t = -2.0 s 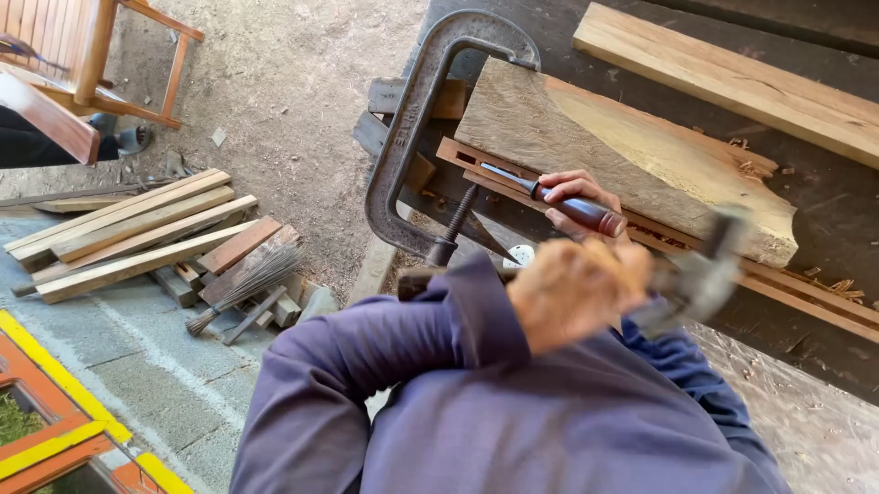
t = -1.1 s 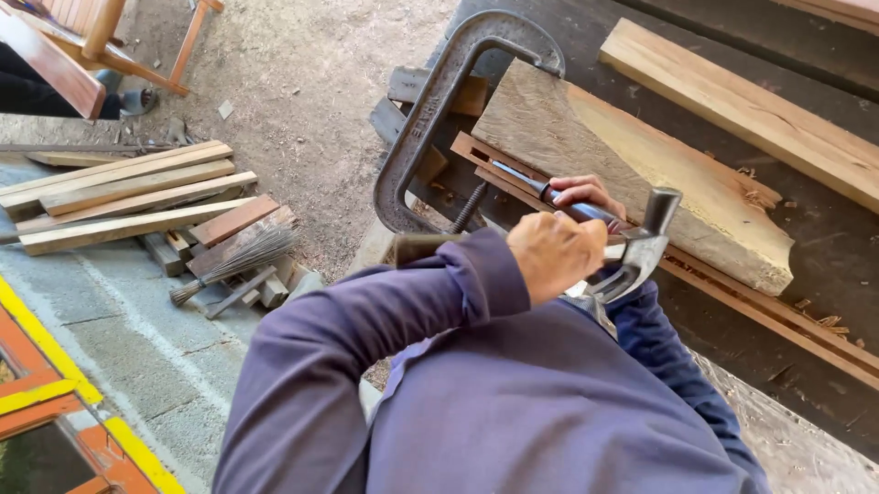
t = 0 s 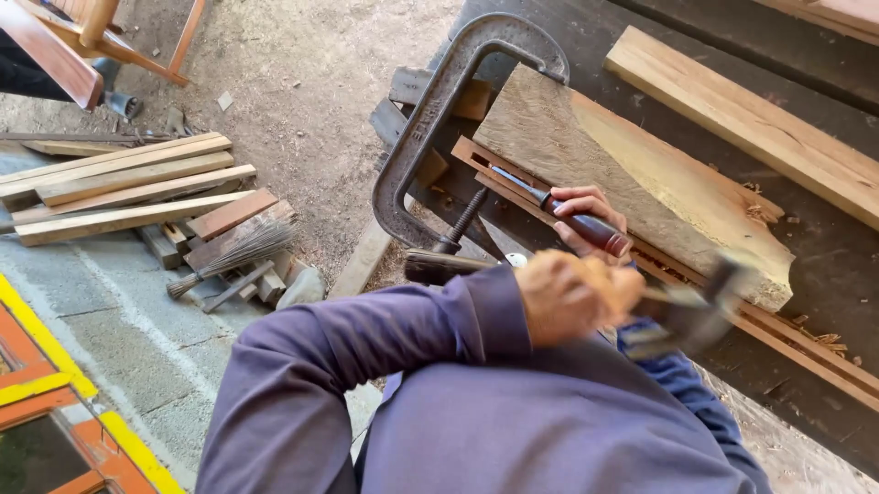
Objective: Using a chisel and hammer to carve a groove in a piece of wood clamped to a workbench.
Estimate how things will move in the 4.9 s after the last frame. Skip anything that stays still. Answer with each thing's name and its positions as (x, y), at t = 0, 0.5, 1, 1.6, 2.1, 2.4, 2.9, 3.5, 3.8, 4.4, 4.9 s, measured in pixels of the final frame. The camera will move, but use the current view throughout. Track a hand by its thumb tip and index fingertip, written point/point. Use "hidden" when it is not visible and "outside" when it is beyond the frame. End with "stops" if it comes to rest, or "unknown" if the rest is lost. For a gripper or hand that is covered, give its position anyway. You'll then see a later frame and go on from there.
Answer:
claw hammer: (639, 302) (599, 282) (379, 216) (325, 222) (331, 217) (330, 217) (309, 221) (315, 221) (311, 225) (311, 226) (287, 217)
chisel with red-brown handle: (570, 217) (569, 208) (493, 120) (472, 118) (539, 165) (533, 178) (396, 177) (398, 180) (398, 166) (412, 164) (417, 168)
left hand: (616, 298)/(592, 287) (602, 316)/(561, 288) (412, 239)/(401, 232) (337, 233)/(336, 244) (342, 229)/(346, 234) (340, 227)/(347, 231) (313, 224)/(332, 227) (320, 223)/(335, 235) (314, 224)/(327, 240) (314, 220)/(329, 235) (262, 183)/(291, 202)
right hand: (554, 222)/(558, 208) (548, 216)/(558, 204) (465, 129)/(467, 127) (439, 139)/(443, 131) (514, 167)/(523, 159) (511, 174)/(511, 168) (388, 191)/(374, 175) (380, 185)/(370, 168) (382, 174)/(369, 153) (393, 166)/(381, 148) (398, 165)/(391, 156)

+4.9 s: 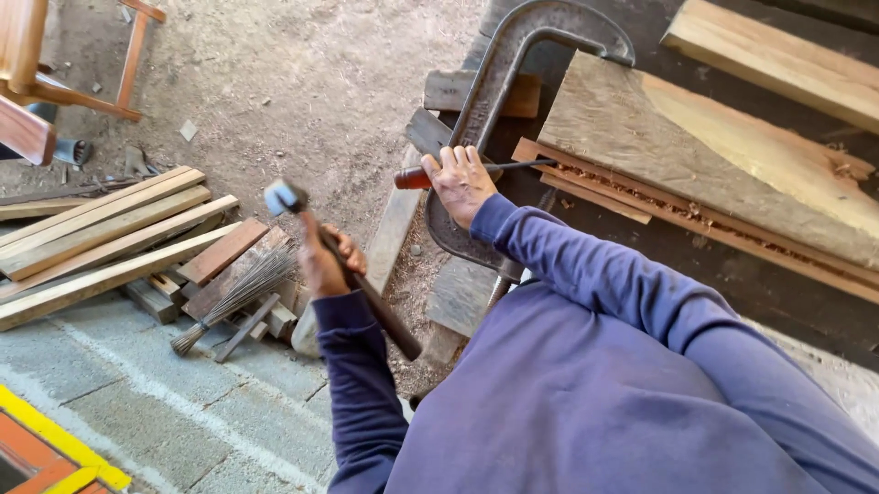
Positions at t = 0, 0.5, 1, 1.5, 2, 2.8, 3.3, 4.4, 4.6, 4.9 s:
claw hammer: (334, 251) (322, 255) (333, 263) (338, 266) (354, 263) (379, 260) (370, 262) (335, 243) (365, 255) (375, 257)
chisel with red-brown handle: (459, 173) (441, 171) (435, 174) (441, 171) (437, 175) (441, 176) (443, 171) stops
left hand: (300, 217)/(334, 233) (307, 220)/(336, 244) (312, 230)/(343, 251) (316, 233)/(343, 252) (330, 236)/(353, 255) (338, 226)/(363, 250) (359, 225)/(380, 254) (329, 210)/(354, 235) (363, 215)/(377, 247) (367, 221)/(381, 247)
right hand: (437, 173)/(429, 164) (430, 173)/(415, 161) (422, 182)/(404, 168) (429, 177)/(407, 159) (428, 184)/(407, 167) (429, 182)/(409, 164) (432, 179)/(415, 162) (429, 176)/(422, 164) stops

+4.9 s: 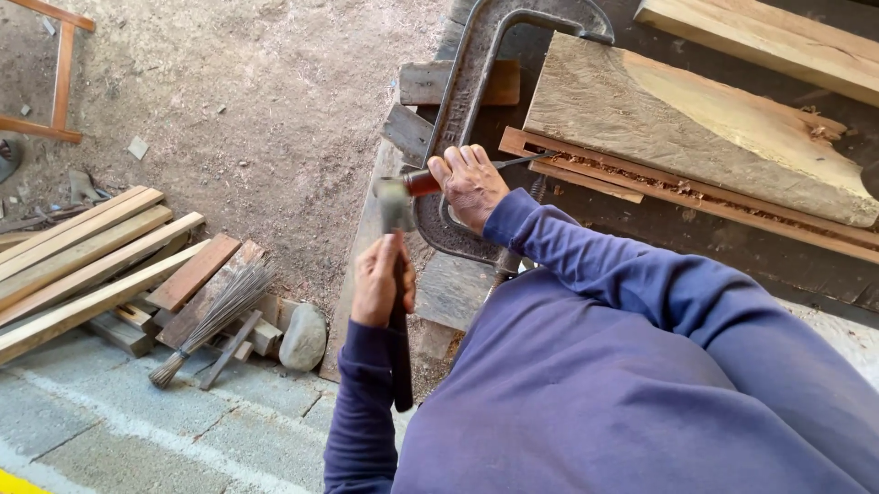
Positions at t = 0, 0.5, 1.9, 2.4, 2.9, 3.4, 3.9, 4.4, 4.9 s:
claw hammer: (397, 268) (371, 279) (368, 290) (370, 284) (374, 277) (373, 275) (374, 275) (366, 241) (378, 240)
chisel with red-brown handle: (460, 173) (465, 161) (447, 190) (445, 181) (452, 173) (441, 171) (446, 169) (449, 169) (454, 171)
left hand: (386, 231)/(401, 257) (355, 254)/(381, 273) (349, 263)/(376, 282) (351, 256)/(377, 278) (355, 249)/(380, 271) (356, 246)/(380, 268) (356, 243)/(378, 266) (355, 201)/(378, 228) (361, 197)/(381, 225)
right hand: (448, 181)/(438, 169) (447, 177)/(446, 153) (406, 230)/(415, 185) (399, 220)/(400, 173) (406, 205)/(411, 166) (390, 204)/(394, 157) (397, 200)/(402, 159) (401, 199)/(407, 160) (407, 195)/(406, 156)

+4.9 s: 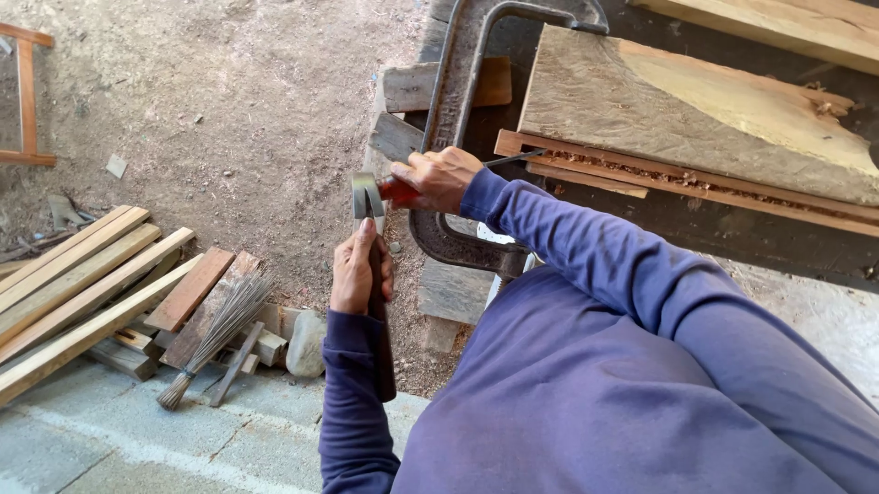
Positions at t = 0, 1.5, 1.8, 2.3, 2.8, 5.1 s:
claw hammer: (374, 261) (370, 243) (380, 240) (378, 241) (378, 241) hidden
chisel with red-brown handle: (444, 177) (446, 169) (445, 169) (444, 167) (440, 164) (569, 219)
left hand: (350, 219)/(374, 245) (347, 203)/(375, 229) (356, 195)/(380, 223) (348, 195)/(376, 222) (357, 198)/(380, 228) unknown
right hand: (397, 207)/(392, 166) (394, 198)/(399, 160) (396, 194)/(401, 147) (391, 197)/(401, 154) (391, 187)/(400, 145) (540, 243)/(553, 201)

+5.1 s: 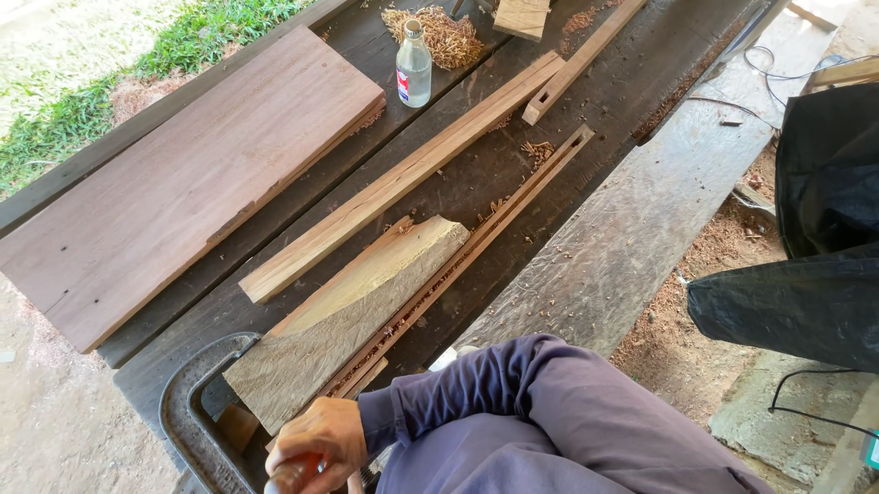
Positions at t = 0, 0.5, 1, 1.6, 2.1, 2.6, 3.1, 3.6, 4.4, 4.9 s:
claw hammer: hidden outside outside outside (227, 445) (341, 343) (359, 342) (365, 338) (326, 325) (231, 478)
chisel with red-brown handle: (305, 464) (343, 325) (292, 357) (324, 332) (334, 335) (338, 322) (346, 329) (365, 306) (335, 324) (312, 338)
right hand: outside/(280, 475) (320, 317)/(324, 316) (270, 357)/(275, 350) (317, 332)/(314, 321) (329, 344)/(324, 330) (360, 306)/(325, 313) (378, 340)/(335, 330) (369, 295)/(347, 298) (306, 368)/(285, 346) (301, 343)/(296, 345)

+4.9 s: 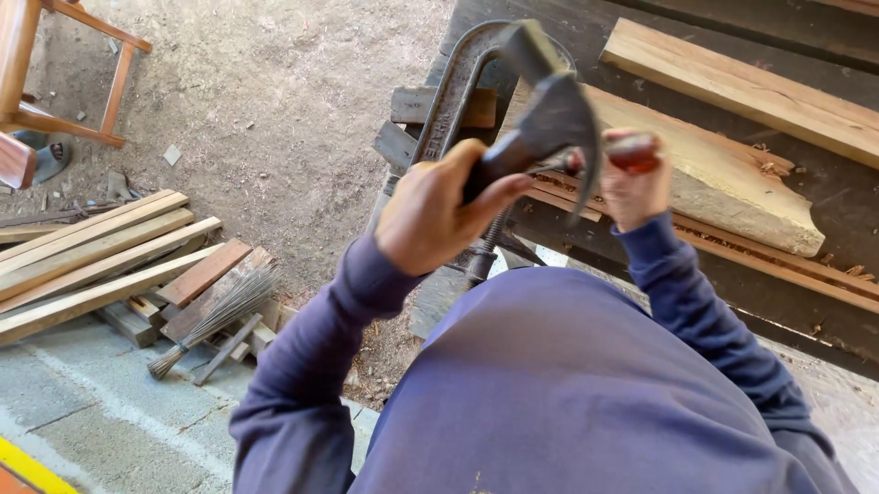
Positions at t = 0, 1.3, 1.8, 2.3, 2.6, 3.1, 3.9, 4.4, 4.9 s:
claw hammer: (511, 154) (383, 227) (385, 228) (399, 225) (411, 222) (402, 222) (518, 102) (493, 89) (485, 96)
chisel with red-brown handle: (618, 155) (620, 188) (609, 185) (617, 190) (607, 164) (687, 185) (609, 293) (567, 275) (577, 308)
left hand: (519, 198)/(488, 186) (394, 229)/(396, 254) (399, 226)/(399, 251) (412, 225)/(410, 249) (422, 222)/(420, 247) (416, 227)/(414, 250) (526, 120)/(509, 106) (488, 122)/(486, 95) (469, 157)/(473, 126)
right hand: (610, 146)/(601, 141) (612, 187)/(623, 174) (619, 180)/(623, 174) (624, 177)/(627, 173) (610, 147)/(619, 146) (660, 168)/(672, 166) (591, 295)/(606, 275) (550, 283)/(564, 264) (562, 314)/(575, 293)

